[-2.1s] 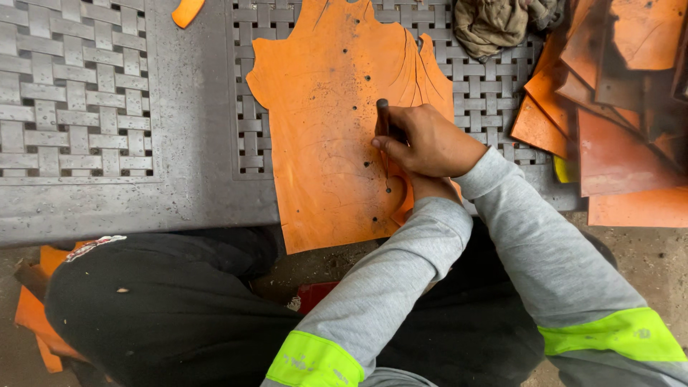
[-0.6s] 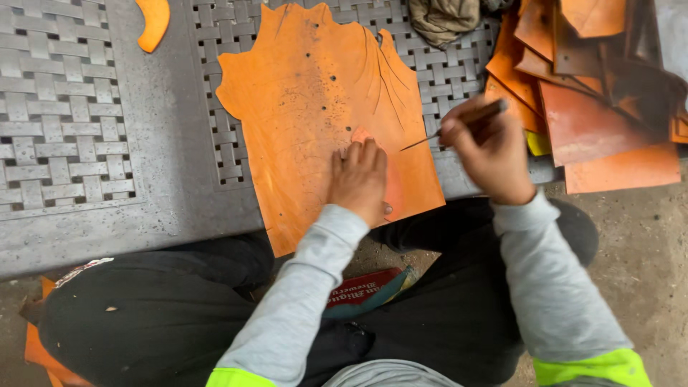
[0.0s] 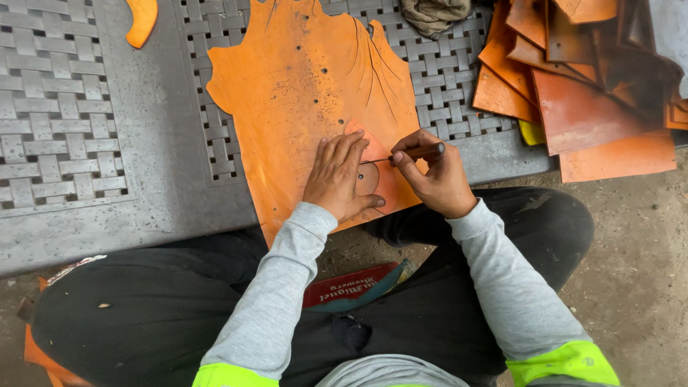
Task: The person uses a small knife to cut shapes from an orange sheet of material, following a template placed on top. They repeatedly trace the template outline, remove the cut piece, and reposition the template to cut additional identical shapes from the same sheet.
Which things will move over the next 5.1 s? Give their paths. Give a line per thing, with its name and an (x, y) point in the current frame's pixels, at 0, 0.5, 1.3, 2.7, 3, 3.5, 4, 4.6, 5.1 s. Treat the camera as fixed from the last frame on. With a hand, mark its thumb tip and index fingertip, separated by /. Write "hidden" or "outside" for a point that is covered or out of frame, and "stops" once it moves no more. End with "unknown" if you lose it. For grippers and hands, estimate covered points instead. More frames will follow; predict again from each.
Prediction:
awl with wooden handle: (409, 154) (407, 162) (377, 171) (396, 162) (474, 161) (426, 164) (430, 176) (451, 173) (473, 155)
curved orange template with notch: (382, 164) (382, 166) (364, 158) (376, 162) (375, 158) (262, 155) (243, 158) (228, 156) (255, 145)
left hand: (382, 207)/(364, 142) (381, 208)/(364, 145) (369, 194)/(363, 141) (375, 210)/(359, 142) (393, 196)/(373, 154) (285, 199)/(269, 174) (265, 202)/(247, 184) (245, 189)/(227, 179) (204, 159)/(218, 147)
right hand: (397, 157)/(398, 154) (395, 166)/(396, 160) (359, 178)/(371, 182) (381, 170)/(378, 160) (457, 140)/(453, 130) (420, 152)/(416, 140) (417, 173)/(411, 159) (436, 162)/(427, 151) (460, 142)/(451, 132)

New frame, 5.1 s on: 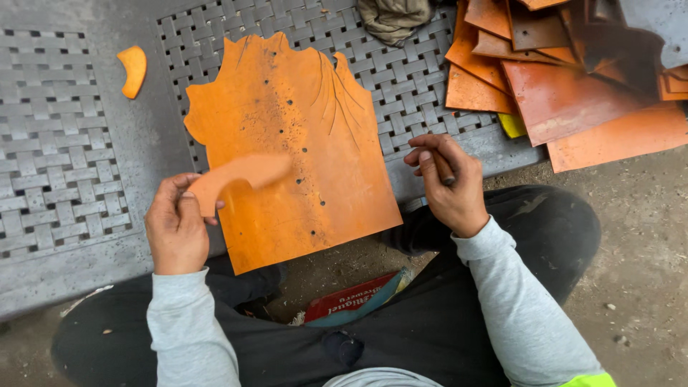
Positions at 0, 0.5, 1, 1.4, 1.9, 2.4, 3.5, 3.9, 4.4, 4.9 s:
awl with wooden handle: (440, 161) (430, 158) (405, 158) (383, 169) (388, 184) (380, 183) stops
curved orange template with notch: (234, 174) (293, 254) (359, 197) (359, 175) stops
left hand: (188, 194)/(201, 181) (264, 223)/(278, 229) (344, 163)/(353, 163) (314, 158)/(324, 134) (311, 166)/(327, 145) stops
right hand: (425, 151)/(415, 141) (407, 148)/(398, 137) (385, 152)/(382, 145) (375, 212)/(369, 176) (382, 236)/(374, 195) (379, 234)/(371, 199) stops

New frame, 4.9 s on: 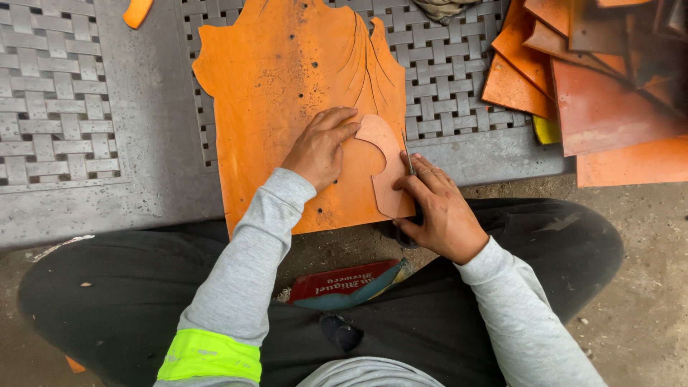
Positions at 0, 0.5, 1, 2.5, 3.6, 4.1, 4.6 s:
awl with wooden handle: (411, 169) (411, 168) (444, 160) (414, 91) (440, 223) (399, 267) (378, 245)
curved orange template with notch: (392, 161) (392, 162) (393, 165) (388, 160) (394, 162) (381, 151) (382, 145)
left hand: (335, 143)/(355, 125) (341, 145)/(355, 121) (396, 206)/(384, 144) (387, 209)/(389, 149) (390, 207)/(390, 151) (388, 203)/(397, 146) (388, 175)/(398, 135)
right hand: (401, 223)/(399, 186) (400, 223)/(400, 185) (424, 186)/(444, 142) (401, 86)/(402, 95) (426, 207)/(435, 220) (391, 271)/(393, 255) (368, 235)/(374, 219)

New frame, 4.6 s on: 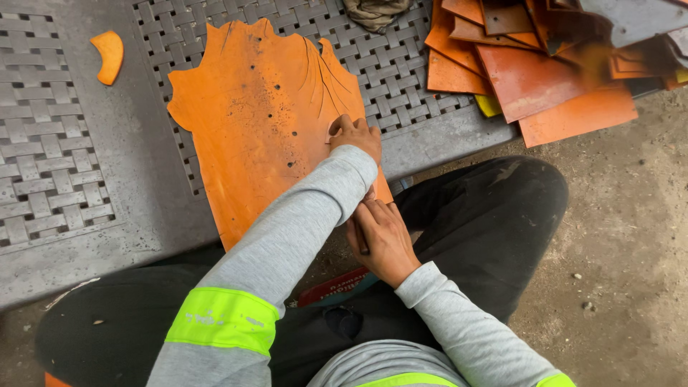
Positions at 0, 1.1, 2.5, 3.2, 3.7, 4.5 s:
awl with wooden handle: (359, 232) (461, 167) (316, 87) (410, 102) (367, 132) (359, 150)
curved orange template with notch: (350, 145) (349, 142) (347, 153) (359, 156) (363, 156) (355, 157)
left hand: (362, 171)/(364, 133) (376, 161)/(365, 135) (380, 165)/(365, 135) (369, 194)/(344, 123) (371, 196)/(329, 120) (370, 200)/(335, 132)
right hand: (349, 225)/(351, 208) (444, 164)/(443, 158) (308, 103)/(322, 100) (385, 107)/(385, 108) (355, 136)/(353, 128) (351, 155)/(358, 147)

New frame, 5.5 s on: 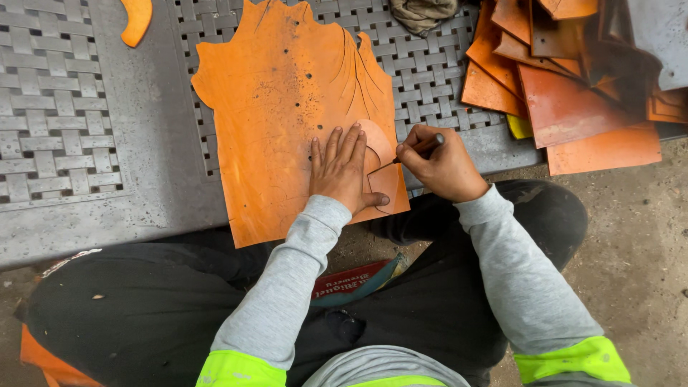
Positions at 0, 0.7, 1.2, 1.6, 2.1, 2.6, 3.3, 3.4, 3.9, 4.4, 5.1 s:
awl with wooden handle: (411, 154) (386, 158) (485, 147) (473, 147) (472, 143) (434, 129) (433, 116) (434, 115) (436, 115) (424, 122) (422, 119)
curved orange template with notch: (386, 162) (386, 172) (391, 153) (367, 186) (266, 197) (227, 173) (228, 171) (229, 173) (226, 172) (219, 174) (192, 175)
large orange leather sheet: (300, 125) (300, 125) (300, 125) (300, 125) (300, 125) (310, 132) (308, 133) (308, 134) (307, 134) (312, 148) (308, 137)
left hand: (386, 208)/(361, 132) (388, 206)/(364, 136) (411, 199)/(397, 173) (349, 241)/(349, 203) (255, 227)/(246, 207) (236, 182)/(229, 183) (238, 179)/(231, 180) (238, 180)/(230, 182) (236, 180)/(227, 182) (227, 183)/(222, 192) (213, 188)/(212, 182)
right hand: (400, 150)/(405, 159) (379, 162)/(377, 153) (469, 135)/(468, 130) (462, 142)/(459, 132) (456, 133)/(452, 121) (423, 142)/(416, 129) (421, 137)/(411, 119) (422, 137)/(412, 119) (423, 139)/(416, 124) (413, 144)/(408, 137) (410, 144)/(404, 138)

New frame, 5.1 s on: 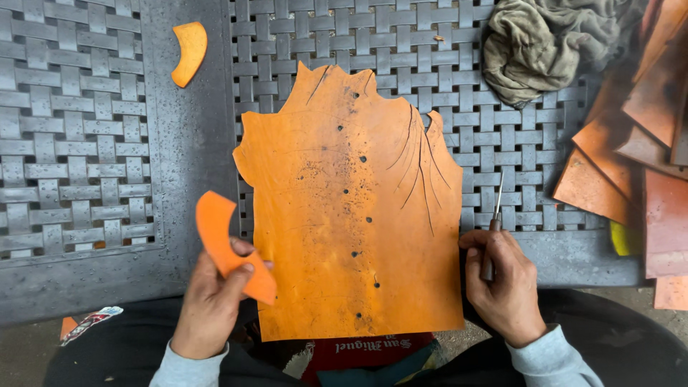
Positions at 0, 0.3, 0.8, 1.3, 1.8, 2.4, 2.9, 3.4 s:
awl with wooden handle: (496, 226) (500, 229) (505, 234) (495, 231) (419, 181) (418, 191) stops
curved orange template with notch: (226, 250) (294, 183) (370, 199) (386, 178) (384, 181) (392, 176) stops
left hand: (245, 264)/(245, 251) (278, 216)/(281, 180) (371, 175)/(392, 176) (279, 168)/(287, 136) (295, 174)/(304, 135) (332, 183)/(365, 147) (323, 172)/(350, 137) (313, 167)/(340, 131)
right hand: (475, 250)/(469, 243) (480, 251)/(475, 242) (483, 256)/(478, 242) (452, 259)/(461, 229) (369, 235)/(391, 192) (379, 236)/(395, 203) stops

